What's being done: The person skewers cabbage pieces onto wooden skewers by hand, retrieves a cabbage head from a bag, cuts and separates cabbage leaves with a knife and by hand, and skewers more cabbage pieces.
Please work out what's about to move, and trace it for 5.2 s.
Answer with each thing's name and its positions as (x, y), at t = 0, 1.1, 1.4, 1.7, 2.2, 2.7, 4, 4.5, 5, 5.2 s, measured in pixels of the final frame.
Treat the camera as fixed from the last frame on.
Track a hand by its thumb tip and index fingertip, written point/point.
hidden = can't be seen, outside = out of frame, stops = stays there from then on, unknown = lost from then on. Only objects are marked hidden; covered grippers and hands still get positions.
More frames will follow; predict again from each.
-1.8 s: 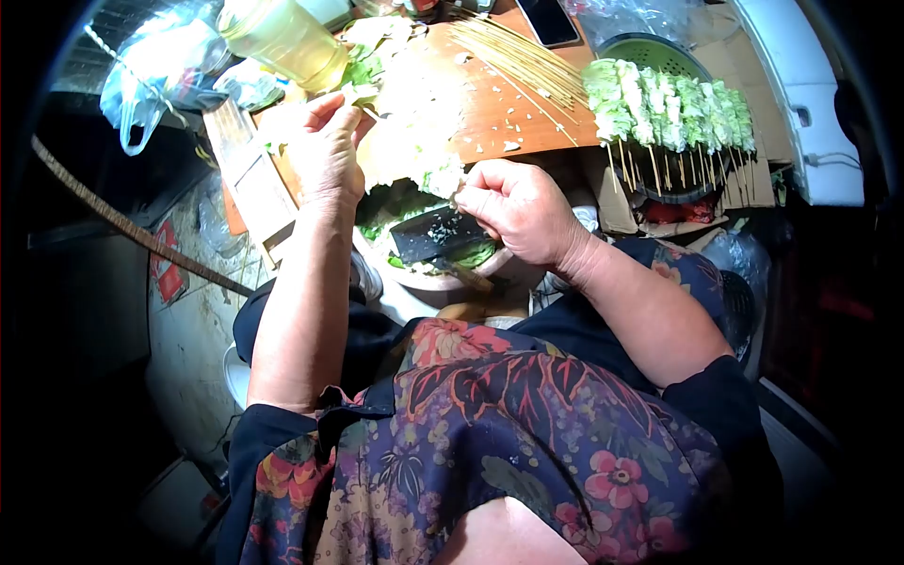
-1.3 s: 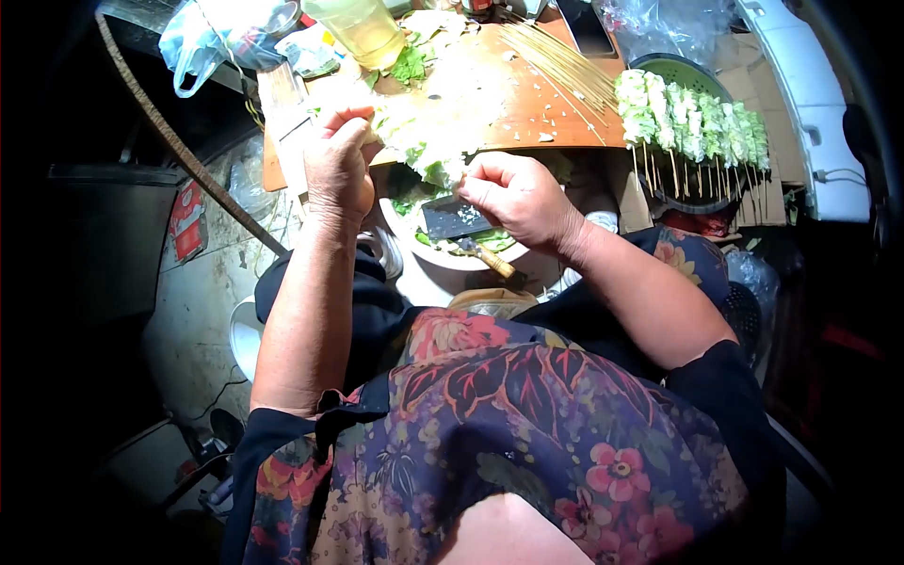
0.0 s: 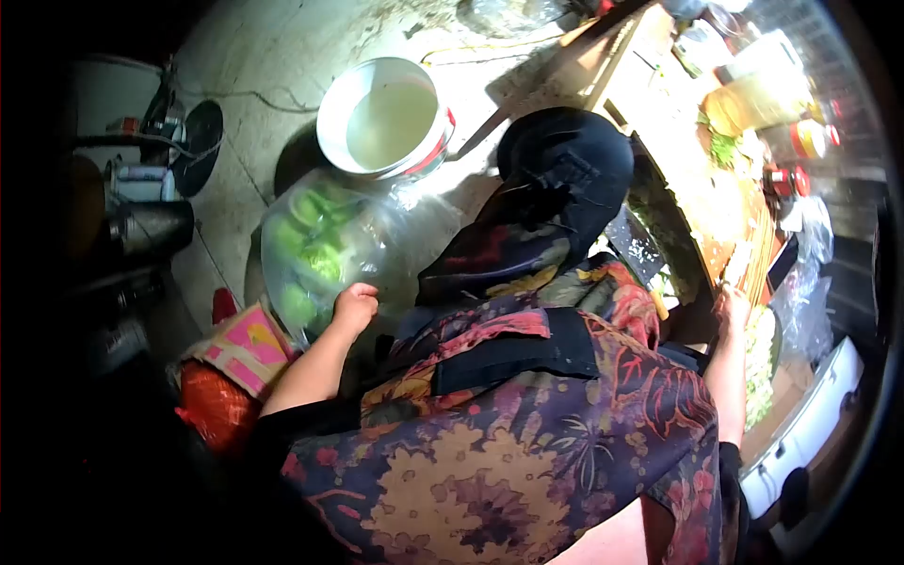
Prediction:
clear plastic bag of cabbages: (336, 257) (352, 280) (352, 276) (352, 272) (351, 270) (346, 266) hidden hidden hidden hidden
cabbage head: (322, 260) (322, 260) (322, 260) (316, 268) (334, 258) (385, 230) (675, 185) (712, 212) (716, 192) (721, 195)
left hand: (373, 301)/(375, 292) (343, 355)/(343, 358) (336, 339)/(334, 337) (329, 296)/(310, 289) (342, 273)/(333, 263) (397, 234)/(372, 224) (679, 175)/(698, 178) (733, 190)/(711, 209) (743, 199)/(714, 172) (731, 202)/(739, 168)
right hand: (723, 283)/(720, 288) (691, 270)/(690, 266) (684, 273)/(684, 270) (677, 278)/(677, 273) (669, 286)/(669, 280) (659, 296)/(660, 288) (754, 312)/(761, 254) (755, 227)/(747, 205) (746, 205)/(737, 194) (721, 245)/(712, 246)

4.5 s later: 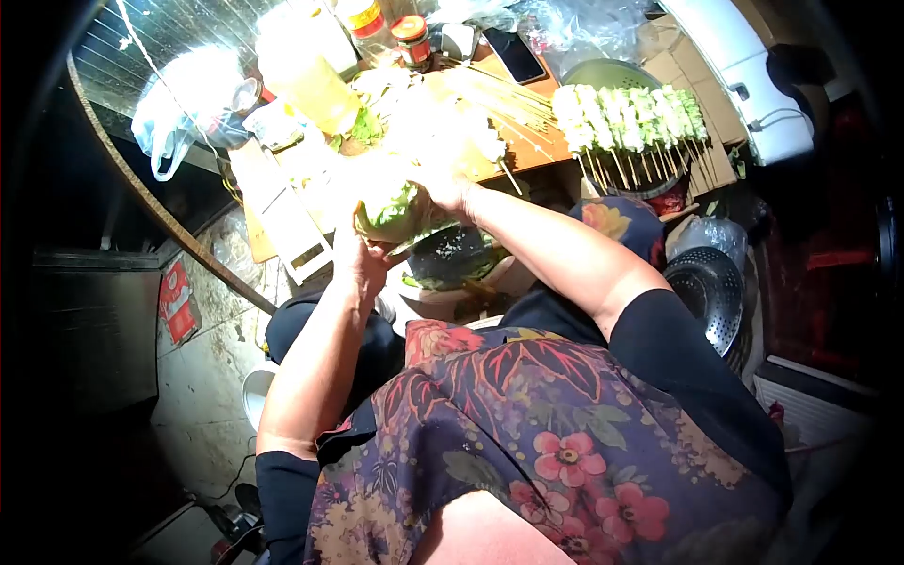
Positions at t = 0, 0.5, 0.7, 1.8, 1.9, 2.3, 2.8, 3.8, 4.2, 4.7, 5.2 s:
cabbage head: (388, 202) (386, 173) (386, 171) (387, 170) (390, 167) (392, 164) (395, 166) (403, 153) (399, 160) (369, 179) (350, 183)
cleaver with wooden handle: (452, 251) (452, 251) (452, 251) (448, 177) (431, 167) (423, 174) (412, 157) (407, 144) (413, 156) (440, 132) (437, 203)
cabbage stem end slice: hidden hidden hidden hidden hidden hidden hidden (440, 139) (440, 139) (425, 150) (440, 209)
left hand: (350, 199)/(387, 201) (373, 169)/(363, 176) (383, 174)/(360, 146) (393, 162)/(358, 139) (402, 166)/(365, 138) (401, 166)/(367, 136) (406, 167)/(374, 137) (408, 160)/(379, 132) (402, 162)/(372, 134) (351, 161)/(346, 160) (328, 162)/(327, 173)
right hand: (394, 167)/(383, 160) (403, 136)/(397, 138) (441, 177)/(447, 181) (482, 242)/(488, 218) (463, 229)/(470, 204) (460, 229)/(465, 205) (454, 220)/(456, 216) (438, 205)/(447, 205) (443, 204)/(447, 210) (466, 176)/(476, 168) (484, 222)/(484, 205)

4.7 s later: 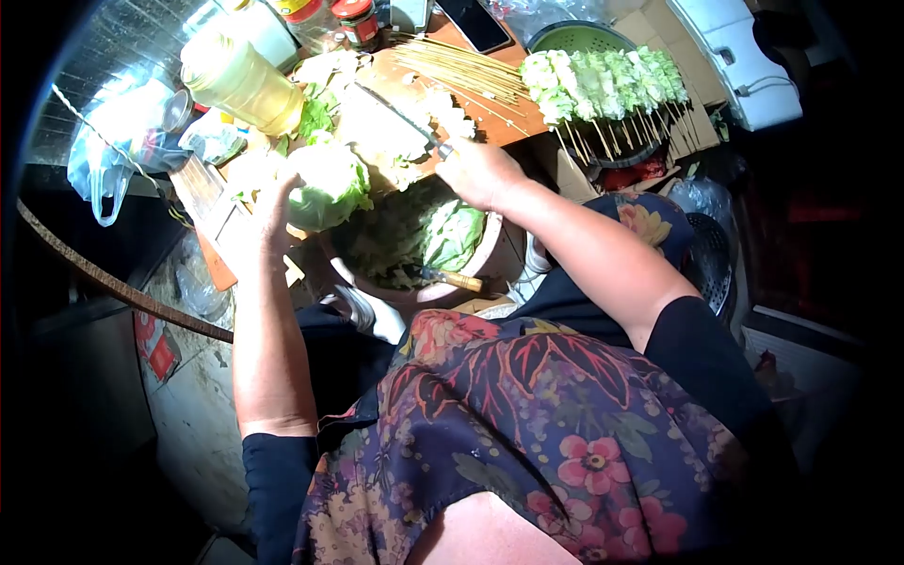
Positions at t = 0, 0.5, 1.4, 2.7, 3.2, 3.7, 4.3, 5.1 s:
cabbage head: (325, 184) (303, 189) (303, 191) (277, 138) (370, 123) (383, 134) (363, 143) (334, 171)
cleaver with wooden handle: (400, 117) (402, 199) (421, 257) (389, 266) stops
cabbage stem end slice: (386, 143) (411, 208) (427, 215) hidden hidden hidden hidden hidden
pale green cabbage leaf: hidden hidden hidden hidden hidden hidden (408, 126) (407, 190)
left hand: (302, 169)/(297, 166) (276, 172)/(277, 182) (271, 185)/(274, 182) (227, 164)/(256, 127) (344, 138)/(319, 118) (379, 143)/(360, 110) (362, 157)/(335, 115) (272, 167)/(314, 147)
right hand: (438, 168)/(447, 156) (465, 220)/(461, 198) (482, 263)/(467, 241) (436, 239)/(423, 227) (388, 145)/(387, 108) (415, 152)/(409, 88) (422, 113)/(416, 99) (426, 141)/(421, 143)

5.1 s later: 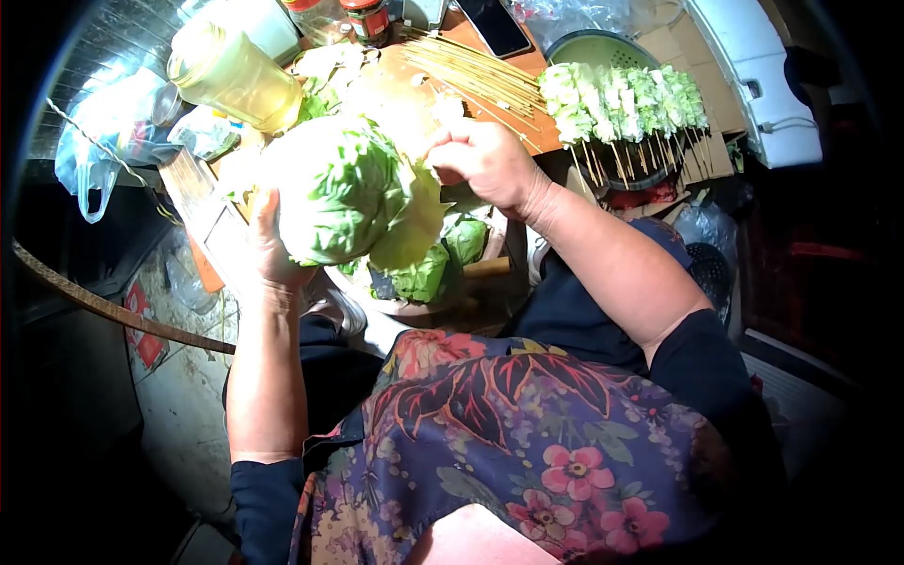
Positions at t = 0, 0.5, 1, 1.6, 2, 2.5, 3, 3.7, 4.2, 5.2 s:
cabbage head: (332, 188) (307, 207) (297, 195) (292, 180) (337, 185) (401, 185) (414, 143) (390, 169) (388, 172) (432, 152)
pale green cabbage leaf: hidden hidden hidden (383, 217) (389, 266) stops
large pale cabbage leaf: hidden hidden hidden hidden hidden hidden hidden hidden (338, 201) (342, 241)
left hand: (264, 184)/(311, 158) (233, 210)/(291, 173) (238, 202)/(296, 173) (244, 199)/(297, 166) (278, 177)/(328, 172) (355, 222)/(355, 189) (349, 211)/(349, 194) (362, 201)/(354, 193) (361, 206)/(356, 181) (320, 248)/(342, 219)
right hand: (435, 163)/(429, 163) (431, 189)/(442, 190) (415, 207)/(413, 165) (432, 206)/(425, 199) (423, 198)/(415, 181) (428, 157)/(405, 163) (478, 117)/(414, 134) (398, 198)/(422, 121) (399, 213)/(426, 115) (485, 130)/(429, 130)

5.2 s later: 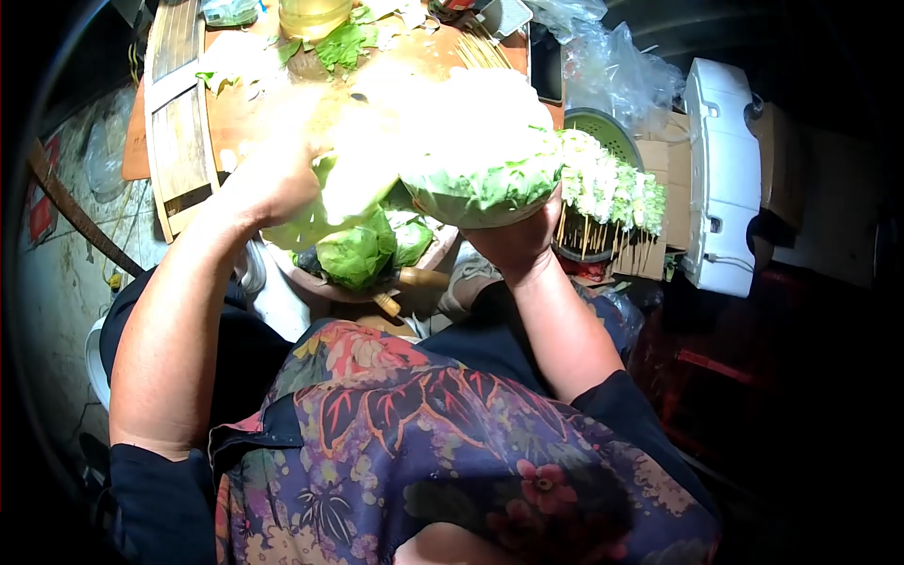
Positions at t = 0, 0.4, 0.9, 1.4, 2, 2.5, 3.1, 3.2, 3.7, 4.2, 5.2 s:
cabbage head: (479, 151) (444, 157) (497, 151) (561, 165) (552, 151) (462, 85) (418, 119) (414, 122) (397, 127) (386, 123) (416, 113)
cleaver with wooden handle: hidden hidden hidden hidden hidden hidden (363, 274) (370, 273) (476, 193) (414, 152) (381, 97)
large pale cabbage leaf: (339, 191) (324, 225) stops
left hand: (299, 185)/(334, 166) (359, 111)/(372, 156) (408, 207)/(404, 121) (408, 237)/(387, 101) (417, 227)/(388, 75) (406, 120)/(341, 47) (376, 142)/(342, 77) (383, 144)/(347, 79) (368, 147)/(344, 81) (375, 153)/(345, 88) (379, 155)/(351, 90)
right hand: (547, 162)/(484, 130) (504, 183)/(459, 145) (434, 212)/(466, 132) (465, 219)/(490, 135) (448, 196)/(452, 121) (415, 263)/(415, 242) (426, 304)/(419, 281) (443, 322)/(429, 295) (483, 322)/(484, 290) (433, 274)/(448, 242) (394, 182)/(407, 171)

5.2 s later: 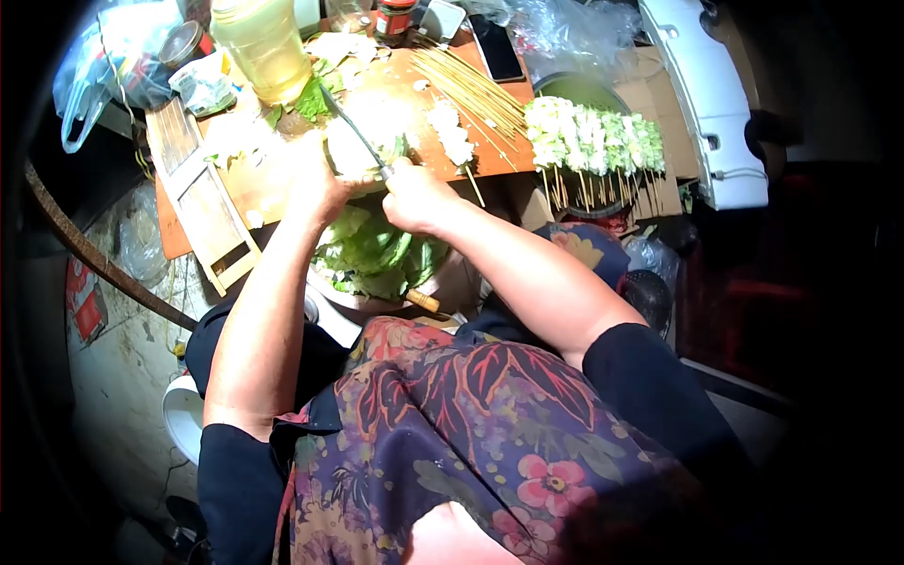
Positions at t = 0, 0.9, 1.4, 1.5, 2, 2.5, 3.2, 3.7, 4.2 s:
cabbage head: (364, 140) (390, 146) (399, 149) (405, 138) (405, 138) (405, 138) (405, 138) (405, 138) (391, 138)
cleaver with wooden handle: (356, 131) (363, 145) (366, 146) (364, 143) (361, 142) (361, 139) (356, 136) (371, 101) (417, 92)
left hand: (369, 178)/(329, 135) (378, 173)/(329, 131) (363, 164)/(329, 137) (355, 164)/(332, 142) (341, 145)/(335, 140) (354, 201)/(349, 194) (269, 140)/(269, 133) (306, 124)/(295, 79) (367, 170)/(358, 135)
right hand: (391, 196)/(400, 183) (402, 207)/(410, 193) (402, 210)/(410, 193) (404, 208)/(410, 194) (399, 211)/(408, 193) (405, 207)/(409, 195) (392, 220)/(397, 203) (399, 213)/(403, 189) (429, 201)/(431, 174)

